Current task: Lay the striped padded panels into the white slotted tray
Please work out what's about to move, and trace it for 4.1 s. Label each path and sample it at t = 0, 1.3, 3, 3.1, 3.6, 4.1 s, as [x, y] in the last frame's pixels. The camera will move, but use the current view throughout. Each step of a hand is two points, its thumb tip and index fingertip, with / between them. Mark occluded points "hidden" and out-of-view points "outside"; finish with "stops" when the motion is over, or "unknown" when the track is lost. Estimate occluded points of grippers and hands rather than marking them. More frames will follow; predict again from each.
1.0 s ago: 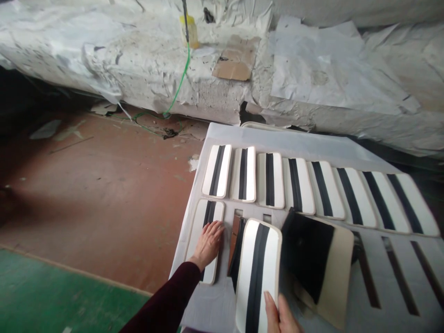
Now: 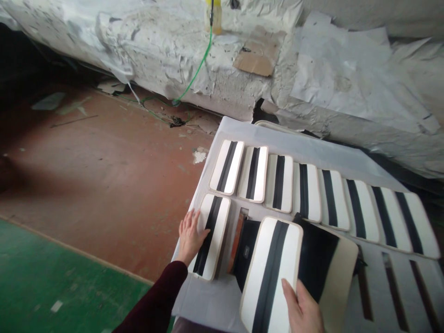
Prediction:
white padded panel with black stripe: [271, 276] [267, 270] [263, 265] [272, 269] [255, 258] [247, 251]
left hand: [204, 229]/[198, 212] [192, 250]/[189, 250] [194, 250]/[191, 252] [194, 251]/[191, 253] [193, 250]/[191, 253] [194, 243]/[190, 243]
right hand: [285, 283]/[285, 294] [282, 256]/[280, 264] [277, 258]/[271, 258] [280, 260]/[272, 256] [265, 249]/[263, 251] [258, 245]/[258, 257]

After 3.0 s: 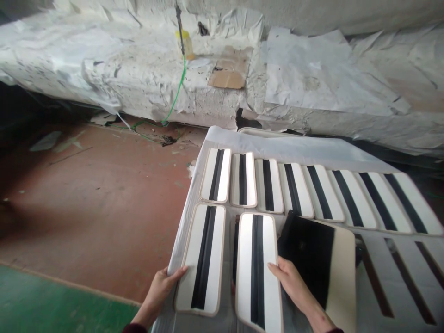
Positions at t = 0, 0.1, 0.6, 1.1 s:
white padded panel with black stripe: [257, 271] [266, 273] [250, 265] [243, 259]
right hand: [269, 261]/[266, 262] [272, 263]/[266, 260] [259, 254]/[258, 256] [254, 251]/[256, 263]

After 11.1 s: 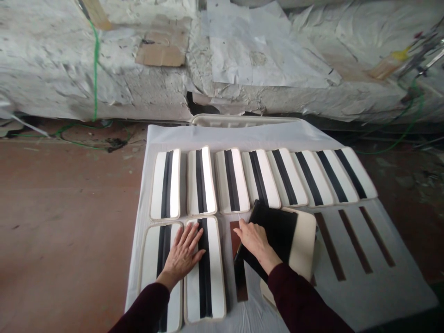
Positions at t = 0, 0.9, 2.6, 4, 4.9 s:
white padded panel with black stripe: [279, 245] [301, 282] [254, 277] [242, 263] [243, 265]
white padded panel with black stripe: hidden hidden [302, 263] [302, 263] [289, 260]
left hand: [202, 249]/[203, 230] [205, 249]/[202, 230] [216, 243]/[223, 229] [232, 250]/[238, 233] [234, 251]/[239, 234]
right hand: [236, 229]/[239, 227] [355, 293]/[356, 266] [258, 264]/[254, 261] [269, 258]/[271, 256] [326, 276]/[307, 252]

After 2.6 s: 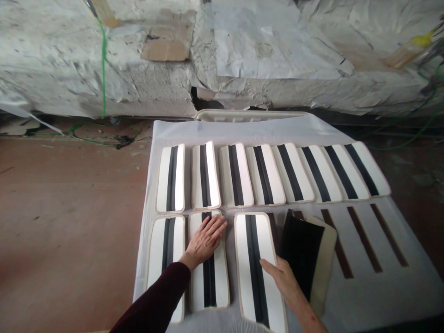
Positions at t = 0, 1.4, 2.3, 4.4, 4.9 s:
white padded panel with black stripe: [258, 270] [246, 256] stops
white padded panel with black stripe: [307, 259] [307, 259] [293, 255] [292, 258] [287, 256]
left hand: [220, 236]/[227, 223] [236, 244]/[242, 227] [238, 244]/[243, 228] [250, 242]/[255, 225] [261, 238]/[265, 222]
right hand: [262, 257]/[257, 254] [273, 252]/[276, 250] [332, 272]/[313, 248] [307, 250]/[308, 261] unknown

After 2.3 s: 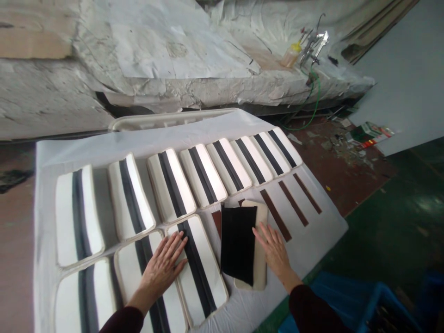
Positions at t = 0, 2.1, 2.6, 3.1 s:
white padded panel with black stripe: [243, 243] [239, 248] [236, 247] [233, 246]
left hand: [186, 259]/[187, 239] [198, 250]/[199, 231] [209, 241]/[210, 223] [211, 241]/[210, 222]
right hand: [273, 244]/[256, 230] [248, 235]/[252, 245] unknown

